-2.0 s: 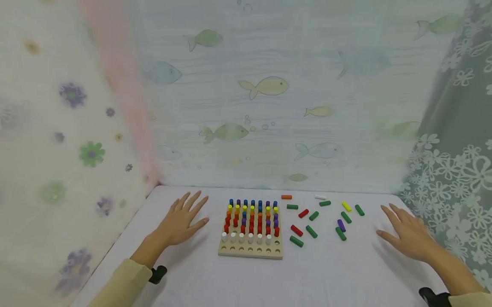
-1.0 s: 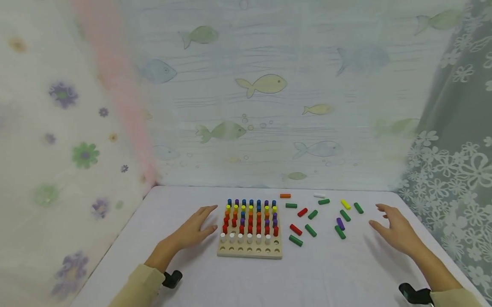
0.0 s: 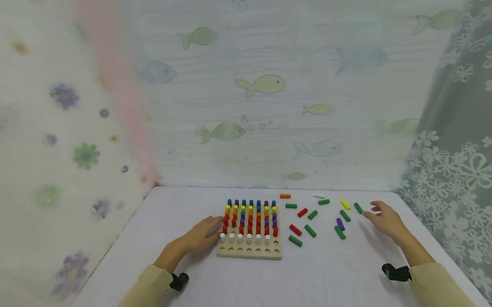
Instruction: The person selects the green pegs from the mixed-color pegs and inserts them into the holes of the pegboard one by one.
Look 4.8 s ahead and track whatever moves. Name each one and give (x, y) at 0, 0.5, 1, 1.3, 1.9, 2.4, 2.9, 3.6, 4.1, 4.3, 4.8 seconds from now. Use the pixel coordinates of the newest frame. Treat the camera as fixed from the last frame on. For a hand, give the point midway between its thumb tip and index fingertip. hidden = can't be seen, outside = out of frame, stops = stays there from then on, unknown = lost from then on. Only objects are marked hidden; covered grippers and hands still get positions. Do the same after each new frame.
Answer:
green wooden peg: (358, 208) (358, 208) (358, 208) (358, 207) (359, 206) (363, 206) (356, 208) (340, 211) (331, 215) (329, 214) (321, 218)
right hand: (366, 208) (364, 207) (360, 209) (359, 210) (361, 211) (364, 210) (356, 211) (339, 215) (332, 217) (330, 216) (320, 217)

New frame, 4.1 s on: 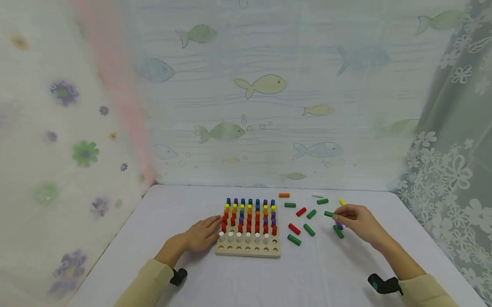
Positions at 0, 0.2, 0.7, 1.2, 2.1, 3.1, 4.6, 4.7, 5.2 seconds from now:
green wooden peg: (330, 214) (328, 214) (319, 217) (309, 222) (291, 228) (270, 235) (238, 241) (237, 242) (228, 243)
right hand: (330, 216) (328, 215) (319, 216) (309, 221) (290, 227) (267, 233) (234, 240) (232, 240) (223, 242)

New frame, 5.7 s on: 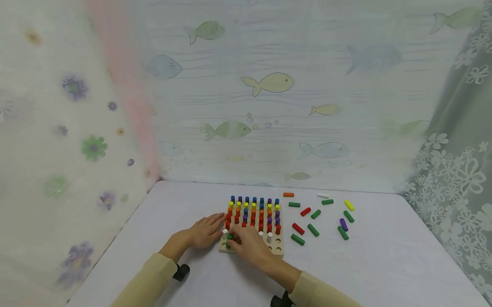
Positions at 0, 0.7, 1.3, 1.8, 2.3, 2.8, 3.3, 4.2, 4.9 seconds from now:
right hand: (225, 240) (222, 239) (221, 238) (221, 242) (221, 243) (223, 246) (237, 246) (293, 227) (332, 216)

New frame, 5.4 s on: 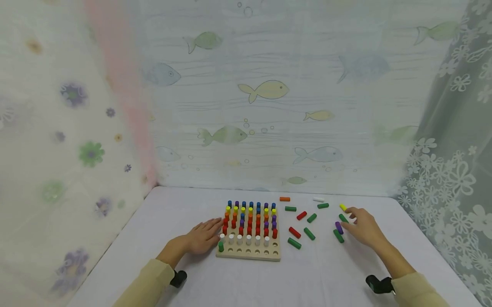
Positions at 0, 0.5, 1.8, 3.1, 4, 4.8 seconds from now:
green wooden peg: (344, 219) (344, 219) (343, 218) (346, 215) (331, 219) (311, 224)
right hand: (341, 218) (344, 217) (342, 219) (343, 217) (327, 221) (308, 224)

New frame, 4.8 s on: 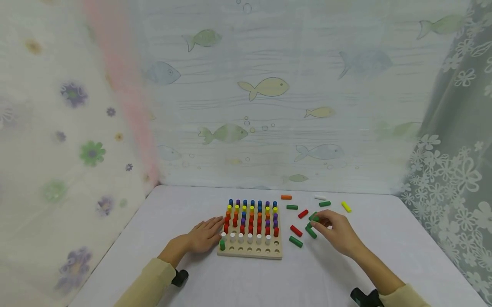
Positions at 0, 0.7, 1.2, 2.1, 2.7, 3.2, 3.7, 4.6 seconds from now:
green wooden peg: (312, 223) (295, 229) (285, 234) (269, 241) (261, 243) (254, 244) (244, 244) (235, 245)
right hand: (309, 222) (291, 229) (281, 234) (264, 241) (256, 242) (250, 243) (241, 244) (231, 247)

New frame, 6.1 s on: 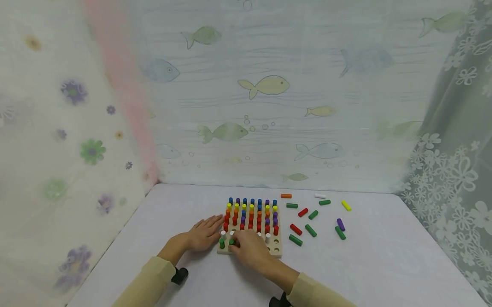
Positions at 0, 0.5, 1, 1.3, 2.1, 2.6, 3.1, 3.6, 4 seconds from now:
right hand: (227, 247) (227, 247) (239, 247) (250, 244) (284, 228) (305, 217) (320, 207) (324, 203) (324, 202)

